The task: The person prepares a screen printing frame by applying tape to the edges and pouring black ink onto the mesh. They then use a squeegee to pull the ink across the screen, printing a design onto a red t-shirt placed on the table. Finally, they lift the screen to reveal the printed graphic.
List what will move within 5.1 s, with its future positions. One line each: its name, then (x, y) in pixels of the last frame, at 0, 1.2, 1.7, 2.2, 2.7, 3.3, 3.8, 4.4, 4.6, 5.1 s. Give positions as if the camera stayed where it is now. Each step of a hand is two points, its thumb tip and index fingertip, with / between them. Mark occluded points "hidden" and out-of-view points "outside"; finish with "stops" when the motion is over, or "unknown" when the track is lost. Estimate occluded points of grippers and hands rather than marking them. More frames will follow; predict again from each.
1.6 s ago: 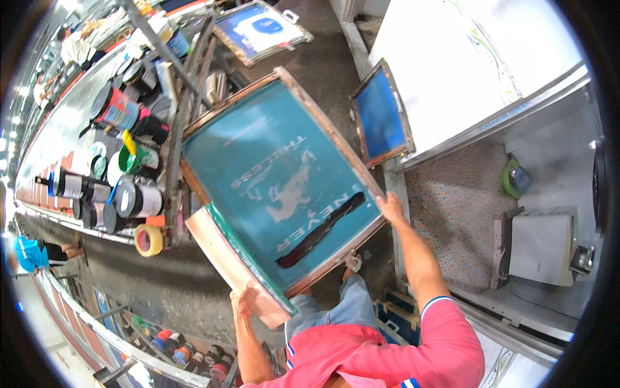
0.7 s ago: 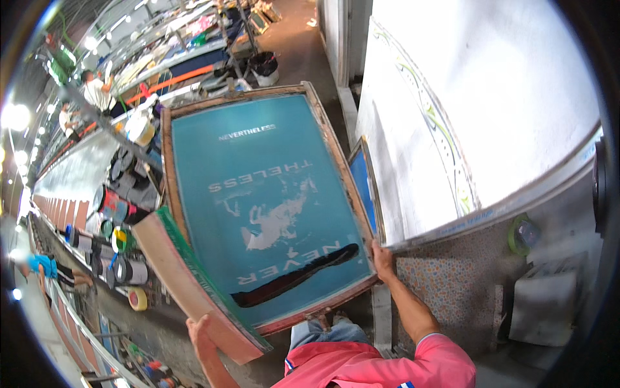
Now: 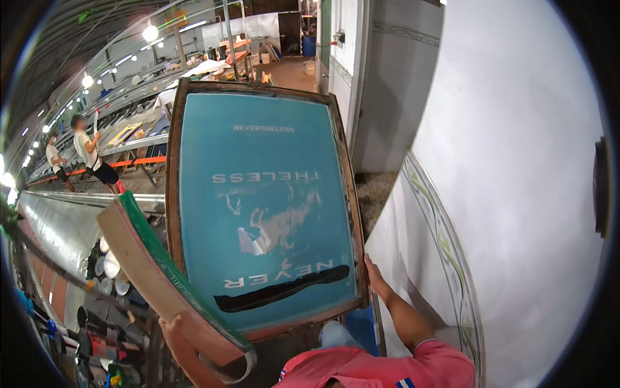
wooden screen printing frame with teal mesh: (266, 204) (280, 100) (280, 82) (282, 85) (284, 80) (301, 84) (295, 77) (280, 66) (269, 67) (257, 61)
wooden squeegee with green blade: (167, 283) (249, 81) (250, 68) (250, 76) (247, 83) (253, 78) (251, 74) (246, 67) (239, 70) (232, 65)
left hand: (178, 317)/(173, 307) (256, 90)/(254, 94) (261, 75)/(256, 80) (253, 81)/(250, 85) (248, 89)/(247, 90) (248, 84)/(251, 85) (248, 76)/(250, 81) (244, 69)/(244, 73) (238, 70)/(239, 73) (231, 65)/(231, 68)
right hand: (366, 252)/(354, 259) (324, 117)/(319, 122) (318, 93)/(314, 97) (316, 100)/(313, 105) (316, 88)/(313, 91) (310, 89)/(314, 95) (304, 78)/(310, 84) (292, 67)/(293, 70) (284, 63)/(284, 66) (271, 58)/(271, 62)

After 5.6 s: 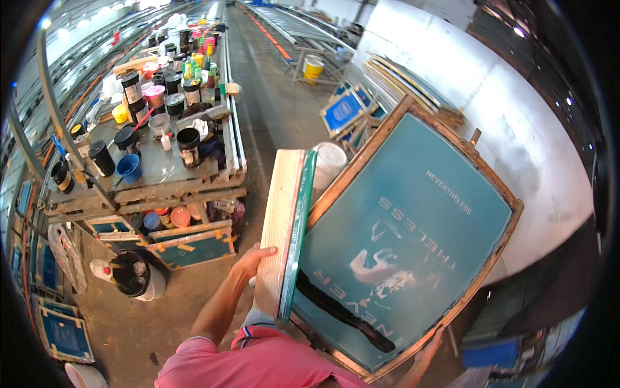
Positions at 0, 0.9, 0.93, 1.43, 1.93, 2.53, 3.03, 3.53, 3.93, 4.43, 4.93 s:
wooden screen printing frame with teal mesh: (399, 242) (340, 78) (335, 74) (305, 50) (289, 34) (272, 22) (261, 18) (260, 13) (256, 11) stops
wooden squeegee with green blade: (286, 233) (273, 93) (269, 92) (258, 65) (253, 45) (242, 33) (237, 25) (236, 19) (235, 16) stops
left hand: (275, 249)/(283, 244) (271, 99)/(273, 100) (269, 96)/(271, 98) (259, 67)/(260, 69) (253, 46)/(254, 48) (243, 33)/(243, 35) (238, 25)/(238, 27) (236, 19)/(236, 21) (234, 16)/(235, 18) stops
right hand: (444, 326)/(436, 321) (385, 106)/(379, 107) (381, 100)/(375, 100) (342, 61)/(338, 63) (321, 41)/(316, 42) (294, 24)/(291, 26) (281, 18)/(279, 20) (273, 14)/(272, 15) (268, 11)/(266, 12) (264, 10)/(263, 11) (262, 8)/(260, 9)

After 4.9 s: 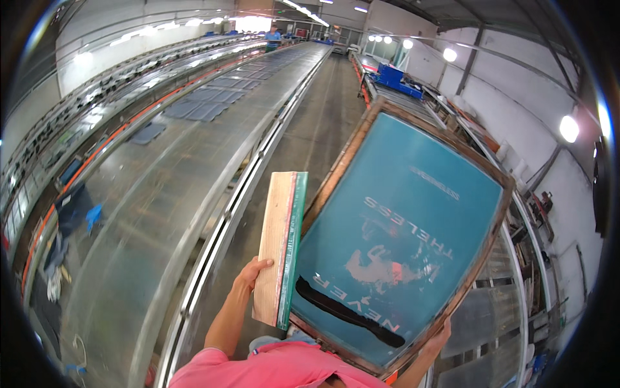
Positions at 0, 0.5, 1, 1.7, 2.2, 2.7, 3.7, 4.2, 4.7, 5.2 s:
wooden screen printing frame with teal mesh: (397, 241) (363, 169) (370, 139) (361, 109) (355, 98) (351, 88) (339, 74) (339, 64) (345, 60) (371, 72)
wooden squeegee with green blade: (280, 249) (283, 171) (309, 123) (316, 94) (320, 83) (322, 74) (320, 66) (327, 58) (330, 56) (354, 58)
left hand: (271, 262)/(278, 258) (279, 179)/(281, 179) (306, 125)/(307, 128) (314, 95)/(316, 98) (319, 84)/(319, 87) (321, 74)/(323, 77) (320, 66)/(319, 69) (328, 57)/(327, 60) (332, 55)/(331, 58) (353, 57)/(354, 59)
right hand: (452, 318)/(443, 308) (414, 192)/(406, 190) (401, 147)/(397, 149) (382, 106)/(379, 107) (377, 95)/(375, 97) (370, 84)/(369, 87) (354, 72)/(356, 74) (354, 65)/(356, 65) (358, 61)/(360, 61) (373, 70)/(375, 71)

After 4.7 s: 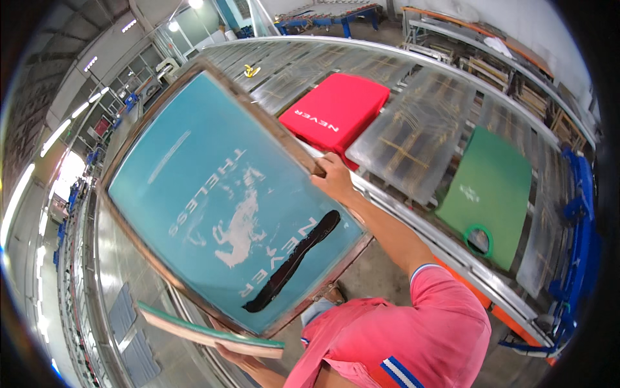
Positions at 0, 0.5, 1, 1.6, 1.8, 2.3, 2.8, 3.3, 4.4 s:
wooden screen printing frame with teal mesh: (225, 199) (322, 113) (347, 122) stops
wooden squeegee with green blade: (208, 335) (232, 137) (277, 110) (279, 113) (280, 113) (280, 101) (304, 126) (308, 145) (308, 143)
left hand: (215, 342)/(215, 321) (225, 143)/(234, 141) (269, 111)/(278, 115) (270, 113)/(278, 119) (271, 113)/(279, 118) (271, 107)/(276, 108) (296, 128)/(305, 126) (283, 139)/(293, 131) (284, 136)/(294, 129)
right hand: (314, 176)/(317, 159) (377, 124)/(388, 122) (387, 142)/(395, 143) (387, 143)/(397, 143) (389, 145)/(398, 144) (388, 144)/(400, 148) (331, 139)/(340, 125) (337, 165)/(341, 151) (338, 166)/(341, 155)

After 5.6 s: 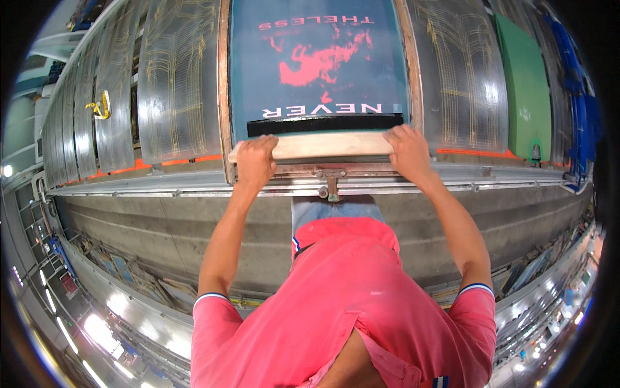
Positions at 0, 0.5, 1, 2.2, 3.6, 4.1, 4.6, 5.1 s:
wooden squeegee with green blade: (320, 146) (317, 149) (313, 20) (310, 5) (324, 146) (317, 92) (311, 23) (311, 6)
left hand: (266, 154)/(275, 139) (266, 157)/(275, 145) (255, 31)/(266, 25) (247, 19)/(249, 13) (253, 158)/(262, 141) (244, 103)/(255, 92) (247, 34)/(257, 20) (246, 18)/(249, 12)
right hand: (393, 151)/(386, 135) (394, 151)/(385, 140) (382, 21)/(375, 19) (382, 4)/(373, 3) (394, 150)/(386, 133) (396, 92)/(387, 85) (381, 24)/(371, 14) (386, 5)/(376, 3)

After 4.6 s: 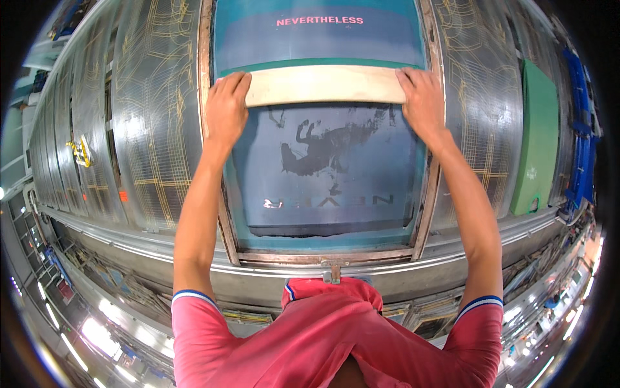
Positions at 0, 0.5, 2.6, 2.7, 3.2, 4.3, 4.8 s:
wooden squeegee with green blade: (323, 83) (323, 53) (330, 229) (329, 233) (333, 184) (329, 92) (328, 238)
left hand: (237, 92)/(249, 74) (234, 66)/(238, 56) (268, 234)/(276, 225) (253, 234)/(263, 223) (244, 193)/(253, 178) (231, 107)/(244, 92) (253, 239)/(262, 227)
right hand: (410, 88)/(400, 72) (419, 58)/(406, 50) (415, 213)/(424, 188) (399, 240)/(400, 219) (417, 186)/(412, 174) (422, 96)/(411, 86) (407, 235)/(401, 221)

